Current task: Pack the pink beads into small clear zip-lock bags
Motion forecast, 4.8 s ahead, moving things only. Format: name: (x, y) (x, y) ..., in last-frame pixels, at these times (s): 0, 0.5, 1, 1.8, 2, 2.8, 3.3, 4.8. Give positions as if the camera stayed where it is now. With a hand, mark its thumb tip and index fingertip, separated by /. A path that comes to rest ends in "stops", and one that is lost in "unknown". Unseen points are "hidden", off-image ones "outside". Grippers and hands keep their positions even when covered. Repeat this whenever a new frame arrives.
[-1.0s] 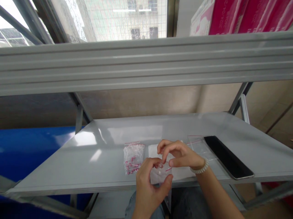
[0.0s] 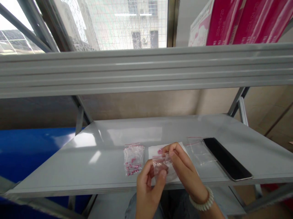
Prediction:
small clear zip-lock bag: (162, 168) (162, 173) (166, 177) (164, 178) (164, 178) (164, 178) (164, 176) (133, 165)
left hand: (166, 168)/(165, 164) (153, 166)/(154, 168) (160, 168)/(162, 171) (159, 169)/(161, 176) (160, 171)/(162, 176) (160, 170)/(160, 175) (155, 168)/(155, 173) (135, 146)/(138, 145)
right hand: (170, 150)/(168, 157) (170, 160)/(168, 163) (162, 169)/(164, 170) (162, 170)/(165, 172) (163, 171)/(164, 173) (164, 167)/(167, 171) (165, 168)/(167, 169) (140, 146)/(140, 146)

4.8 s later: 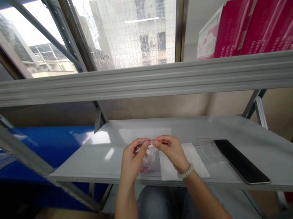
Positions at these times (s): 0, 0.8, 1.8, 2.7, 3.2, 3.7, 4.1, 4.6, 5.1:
small clear zip-lock bag: (149, 157) (153, 147) stops
small clear zip-lock bag: (211, 152) (211, 152) (210, 149) (181, 142) (184, 155) (186, 161) (185, 162) (180, 156) (179, 157)
left hand: (148, 142)/(151, 142) (151, 135)/(151, 130) (187, 138)/(190, 138) (163, 134)/(158, 131) (187, 148)/(181, 161) (185, 158)/(183, 168) (189, 155)/(182, 168) (177, 157)/(175, 163) (189, 171)/(182, 140)
right hand: (152, 143)/(152, 143) (167, 134)/(165, 138) (218, 129)/(208, 134) (184, 143)/(183, 147) (180, 160)/(184, 160) (184, 161)/(187, 165) (182, 162)/(186, 163) (181, 154)/(184, 160) (187, 153)/(190, 158)

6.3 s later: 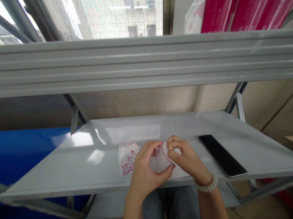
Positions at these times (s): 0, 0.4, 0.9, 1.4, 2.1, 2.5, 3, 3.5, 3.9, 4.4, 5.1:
small clear zip-lock bag: (161, 159) (159, 160) (159, 173) (157, 170) stops
pink bead: hidden hidden hidden hidden hidden (160, 148) (163, 164) hidden hidden hidden hidden
left hand: (169, 164)/(166, 146) (167, 163)/(163, 149) (167, 176)/(163, 164) (165, 170)/(161, 163) stops
right hand: (169, 152)/(174, 158) (167, 150)/(172, 158) (166, 146)/(161, 145) (163, 145)/(160, 145) (163, 148)/(160, 148) (162, 148)/(160, 149) (164, 159)/(162, 158) (162, 149)/(160, 151) (162, 149)/(160, 152) (162, 150)/(161, 151) (165, 147)/(162, 147)

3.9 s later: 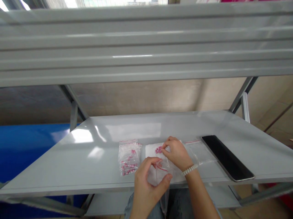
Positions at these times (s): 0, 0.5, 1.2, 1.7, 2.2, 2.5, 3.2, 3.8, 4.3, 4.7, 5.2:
small clear zip-lock bag: (158, 172) (157, 172) (157, 172) (158, 172) (157, 172) (158, 173) (164, 176) (164, 175) (161, 174) (158, 175) (153, 174)
pink bead: hidden hidden hidden (161, 150) (164, 155) hidden hidden hidden hidden hidden hidden
left hand: (166, 172)/(163, 163) (165, 172)/(163, 164) (165, 171)/(162, 163) (165, 171)/(163, 163) (166, 172)/(163, 164) (166, 172)/(163, 164) (154, 170)/(152, 166) (155, 171)/(158, 173) (153, 171)/(154, 172) (148, 171)/(149, 172) (141, 171)/(141, 171)
right hand: (163, 149)/(161, 152) (163, 150)/(162, 151) (166, 147)/(163, 147) (164, 150)/(161, 150) (164, 157)/(163, 156) (169, 160)/(163, 154) (170, 160)/(170, 161) (162, 170)/(161, 172) (161, 167)/(161, 170) (163, 166)/(163, 169) (159, 161)/(162, 165)

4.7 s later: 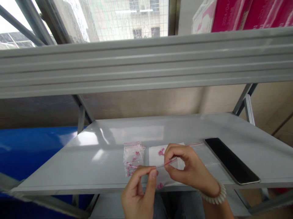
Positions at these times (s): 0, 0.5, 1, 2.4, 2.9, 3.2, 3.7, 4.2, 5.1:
small clear zip-lock bag: (163, 175) (159, 174) (148, 179) (134, 152) stops
small clear zip-lock bag: hidden hidden hidden (203, 157) (201, 154) (200, 155) (180, 152) (162, 153) (163, 158)
left hand: (154, 171)/(154, 172) (147, 171)/(147, 171) (149, 175)/(147, 172) (130, 138)/(125, 130) (204, 166)/(206, 159) (200, 159)/(207, 161) (170, 143)/(171, 143) (156, 150)/(152, 142) (168, 157)/(164, 173)
right hand: (168, 167)/(168, 169) (164, 162)/(167, 165) (154, 171)/(158, 175) (163, 147)/(155, 144) (207, 147)/(198, 142) (202, 146)/(196, 142) (187, 140)/(184, 146) (170, 155)/(169, 157) (160, 171)/(166, 170)

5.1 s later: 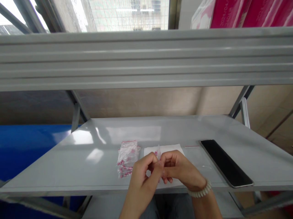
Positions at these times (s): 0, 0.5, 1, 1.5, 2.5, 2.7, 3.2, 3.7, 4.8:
small clear zip-lock bag: (158, 159) (156, 164) (156, 171) (153, 167) stops
left hand: (163, 159)/(159, 176) (151, 164)/(153, 177) (163, 179)/(161, 149) (158, 168)/(155, 153) (161, 169)/(157, 156) (159, 168)/(155, 155) stops
right hand: (155, 173)/(161, 172) (155, 161)/(161, 169) (162, 165)/(166, 171) (163, 149)/(164, 154) (161, 152)/(159, 152) (165, 148)/(160, 146) (163, 149)/(159, 150) (160, 149)/(157, 149) (157, 156)/(154, 155)

